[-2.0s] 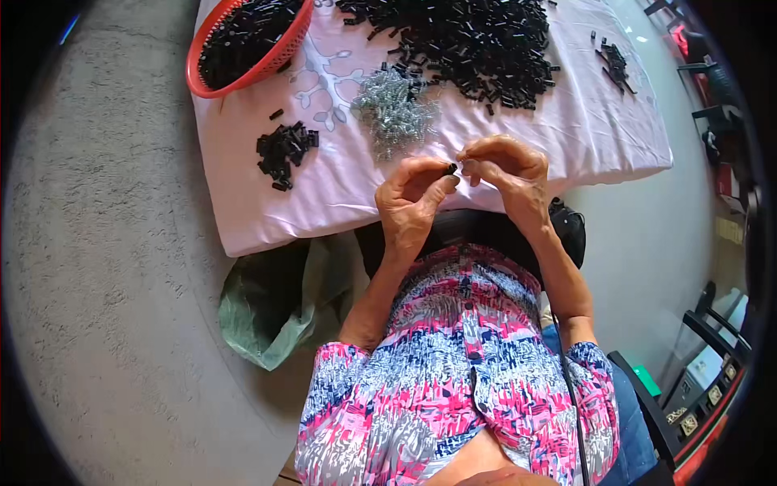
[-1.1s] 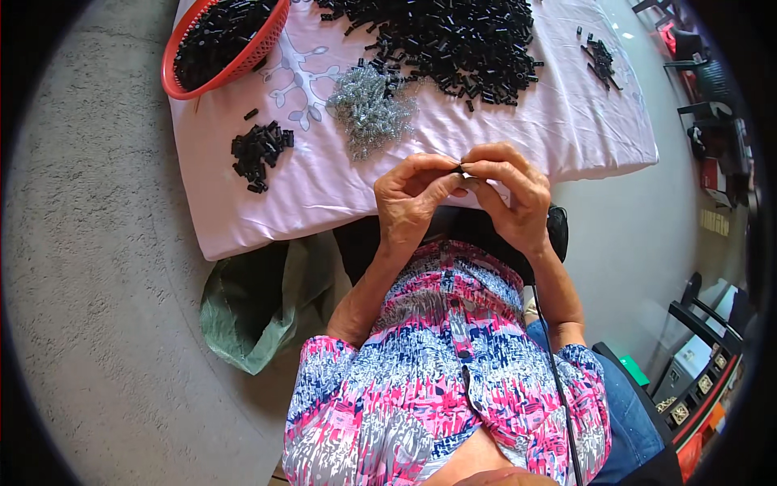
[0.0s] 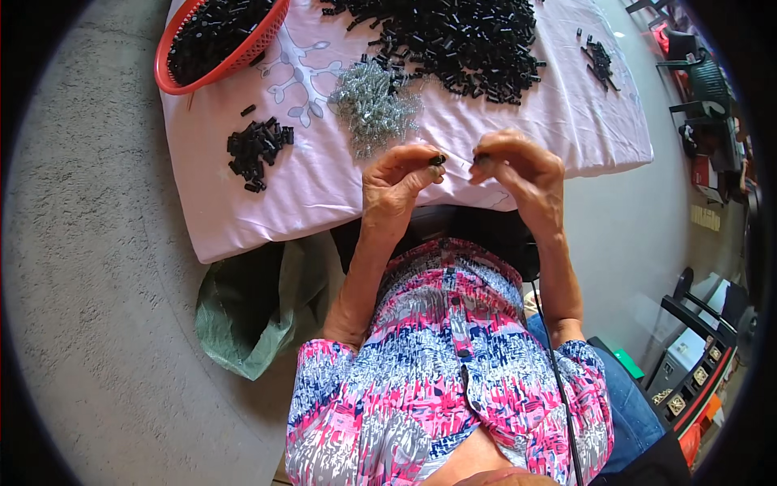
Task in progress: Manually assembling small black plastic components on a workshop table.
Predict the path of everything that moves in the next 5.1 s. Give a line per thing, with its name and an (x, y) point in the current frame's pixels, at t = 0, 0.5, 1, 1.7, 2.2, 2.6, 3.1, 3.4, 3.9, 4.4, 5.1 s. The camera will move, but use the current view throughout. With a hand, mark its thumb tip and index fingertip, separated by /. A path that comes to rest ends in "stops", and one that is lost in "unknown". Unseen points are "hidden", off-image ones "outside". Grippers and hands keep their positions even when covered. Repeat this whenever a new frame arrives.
small black plastic piece: (438, 159) (449, 174) (445, 179) (450, 189) (450, 193) (452, 205) (447, 205) (456, 219) (454, 229) (458, 223) (249, 159)
small black plastic piece: (478, 158) (476, 177) (471, 183) (465, 188) (465, 195) (464, 205) (454, 209) (460, 221) (458, 232) (460, 225) (251, 158)
left hand: (435, 172)/(431, 153) (434, 179)/(441, 166) (439, 189)/(442, 173) (447, 201)/(445, 181) (451, 204)/(448, 188) (451, 210)/(452, 200) (442, 208)/(448, 178) (449, 220)/(448, 188) (444, 225)/(450, 201) (441, 211)/(453, 191) (250, 162)/(241, 158)
right hand: (488, 165)/(480, 147) (481, 184)/(479, 170) (478, 188)/(472, 180) (467, 197)/(468, 182) (465, 205)/(464, 191) (466, 212)/(462, 202) (451, 223)/(461, 205) (452, 232)/(457, 196) (455, 237)/(458, 215) (456, 230)/(463, 212) (490, 155)/(488, 143)

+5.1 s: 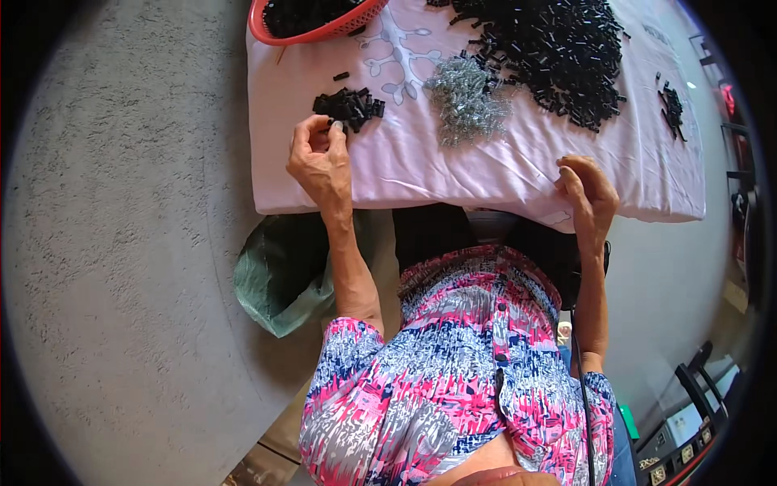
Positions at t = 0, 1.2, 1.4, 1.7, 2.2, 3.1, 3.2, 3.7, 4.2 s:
small black plastic piece: hidden hidden hidden (507, 94) (521, 136) (517, 178) (494, 171) (482, 167) (516, 152)
tiny metal spring: hidden hidden hidden hidden hidden hidden hidden (506, 136) (523, 141)
left hand: (334, 126)/(325, 120) (535, 74)/(536, 63) (536, 70)/(543, 64) (500, 101)/(509, 90) (522, 142)/(525, 131) (513, 187)/(511, 172) (491, 178)/(488, 167) (480, 174)/(476, 164) (514, 151)/(511, 143)
right hand: (562, 173)/(562, 162) (550, 176)/(551, 167) (550, 176)/(551, 166) (550, 179)/(551, 169) (562, 125)/(562, 119) (529, 176)/(525, 173) (526, 158)/(530, 151) (511, 141)/(516, 135) (532, 148)/(530, 139)

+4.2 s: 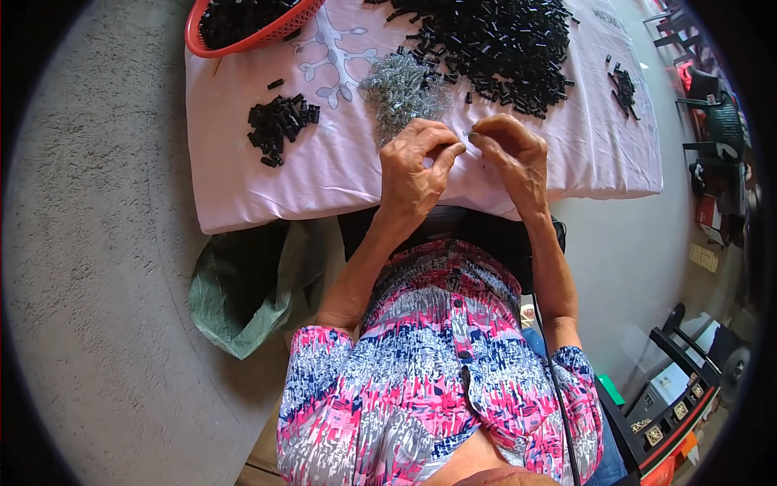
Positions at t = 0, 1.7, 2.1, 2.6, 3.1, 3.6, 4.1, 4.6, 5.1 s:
small black plastic piece: (460, 146) (459, 165) (463, 172) (469, 177) (474, 179) (446, 163) (453, 165) (469, 185) (474, 192)
small black plastic piece: (469, 97) (469, 97) (469, 97) (469, 97) (469, 97) (470, 96) (478, 158) (493, 188) (488, 195)
tiny metal spring: (467, 134) (480, 165) (477, 176) (477, 176) (481, 179) hidden hidden hidden hidden
left hand: (458, 145)/(455, 137) (451, 170)/(451, 154) (448, 174)/(450, 163) (455, 182)/(457, 171) (461, 183)/(466, 173) (430, 167)/(441, 153) (443, 172)/(450, 154) (462, 192)/(464, 174) (465, 199)/(470, 184)
right hand: (478, 140)/(475, 131) (491, 170)/(486, 160) (487, 186)/(484, 174) (488, 190)/(483, 175) (489, 189)/(486, 174) (472, 105)/(479, 100) (486, 163)/(486, 156) (493, 197)/(492, 183) (490, 203)/(489, 193)

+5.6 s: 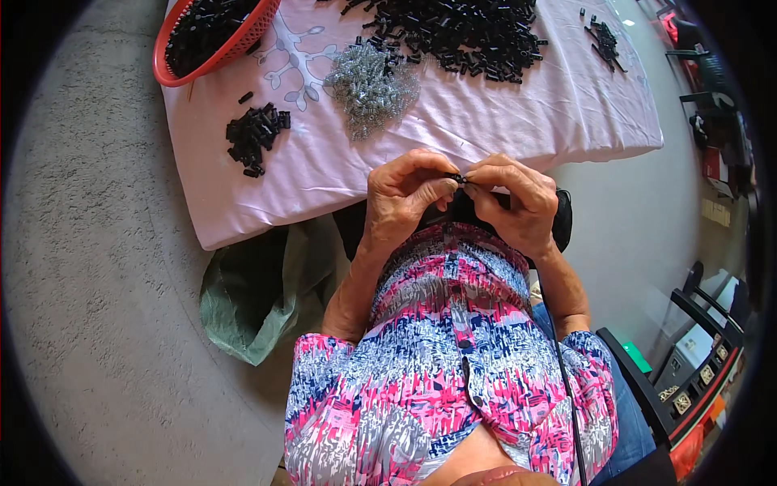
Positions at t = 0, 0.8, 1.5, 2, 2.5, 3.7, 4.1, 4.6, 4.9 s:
small black plastic piece: (455, 179) (453, 183) (462, 209) (462, 220) (458, 214) hidden hidden hidden hidden
small black plastic piece: (465, 181) (458, 188) (465, 211) (464, 223) (457, 216) hidden hidden hidden hidden
small black plastic piece: hidden hidden hidden hidden hidden hidden hidden (418, 105) (432, 152)
left hand: (452, 184)/(450, 169) (448, 185)/(455, 164) (455, 206)/(451, 171) (454, 219)/(458, 182) (451, 213)/(457, 179) (402, 60)/(402, 52) (443, 27)/(443, 17) (420, 111)/(420, 95) (427, 156)/(427, 140)
right hand: (474, 187)/(474, 176) (463, 200)/(469, 187) (453, 232)/(462, 190) (456, 229)/(466, 205) (451, 233)/(458, 198) (501, 129)/(500, 120) (493, 130)/(494, 121) (486, 124)/(488, 116) (449, 74)/(453, 67)

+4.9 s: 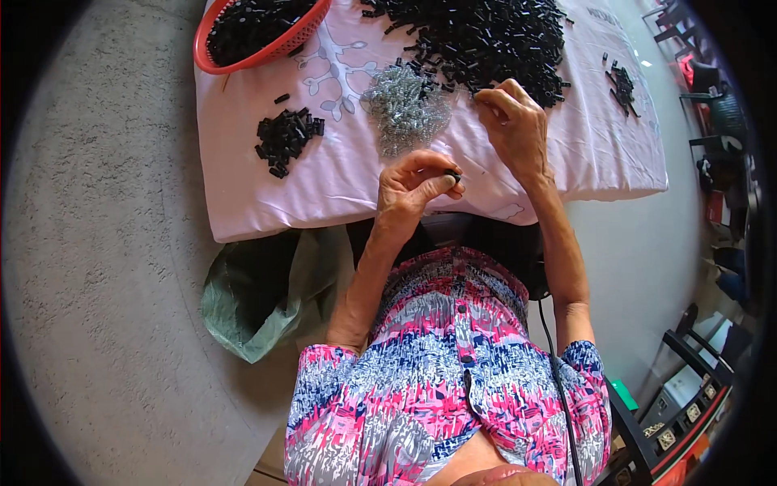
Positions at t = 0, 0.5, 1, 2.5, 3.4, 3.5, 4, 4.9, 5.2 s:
small black plastic piece: (454, 177) (455, 177) (453, 175) (461, 150) (452, 163) (457, 165) (455, 176) (460, 176) (452, 170)
tiny metal spring: hidden hidden (468, 116) (467, 147) (469, 158) (472, 164) (479, 172) (464, 177) hidden
left hand: (449, 181)/(450, 166) (447, 180)/(450, 164) (447, 177)/(449, 164) (456, 150)/(459, 143) (440, 168)/(442, 155) (442, 171)/(445, 158) (447, 180)/(458, 167) (443, 176)/(448, 165) (434, 173)/(441, 162)
right hand: (477, 105)/(480, 100) (474, 104)/(483, 98) (474, 120)/(478, 113) (468, 151)/(469, 141) (484, 167)/(480, 156) (485, 171)/(481, 160) (489, 180)/(485, 166) (481, 185)/(476, 171) (479, 117)/(485, 108)

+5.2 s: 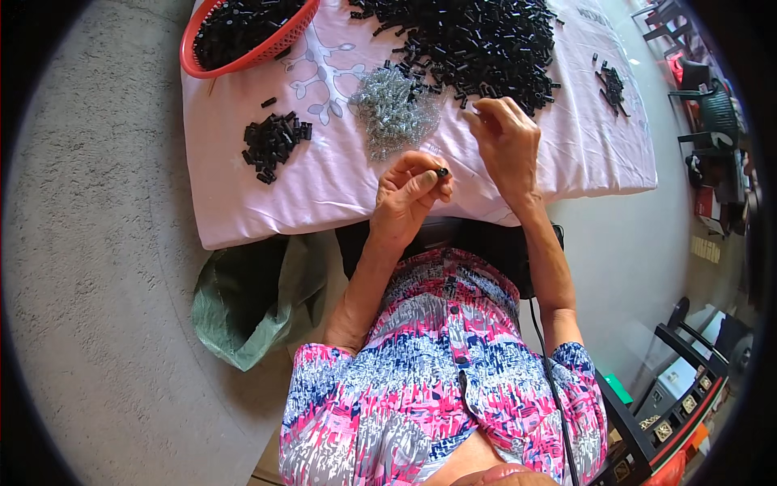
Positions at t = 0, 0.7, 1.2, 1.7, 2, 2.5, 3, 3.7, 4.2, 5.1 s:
small black plastic piece: (442, 173) (453, 178) (461, 192) (462, 202) (465, 211) (469, 216) (467, 222) (459, 243) (458, 243) (254, 134)
small black plastic piece: (463, 104) (479, 173) (476, 193) (473, 206) (475, 214) (475, 219) (472, 227) (464, 245) (463, 244) (256, 137)
left hand: (424, 175)/(431, 165) (437, 181)/(447, 169) (448, 197)/(456, 184) (459, 212)/(454, 191) (458, 219)/(457, 208) (462, 222)/(463, 210) (456, 227)/(467, 198) (448, 243)/(462, 199) (448, 241)/(463, 201) (262, 137)/(256, 130)
right hand: (469, 118)/(475, 110) (480, 183)/(481, 171) (478, 203)/(477, 191) (479, 215)/(480, 201) (481, 222)/(482, 210) (479, 227)/(480, 214) (465, 244)/(478, 222) (455, 256)/(463, 228) (452, 250)/(461, 229) (482, 184)/(485, 172)

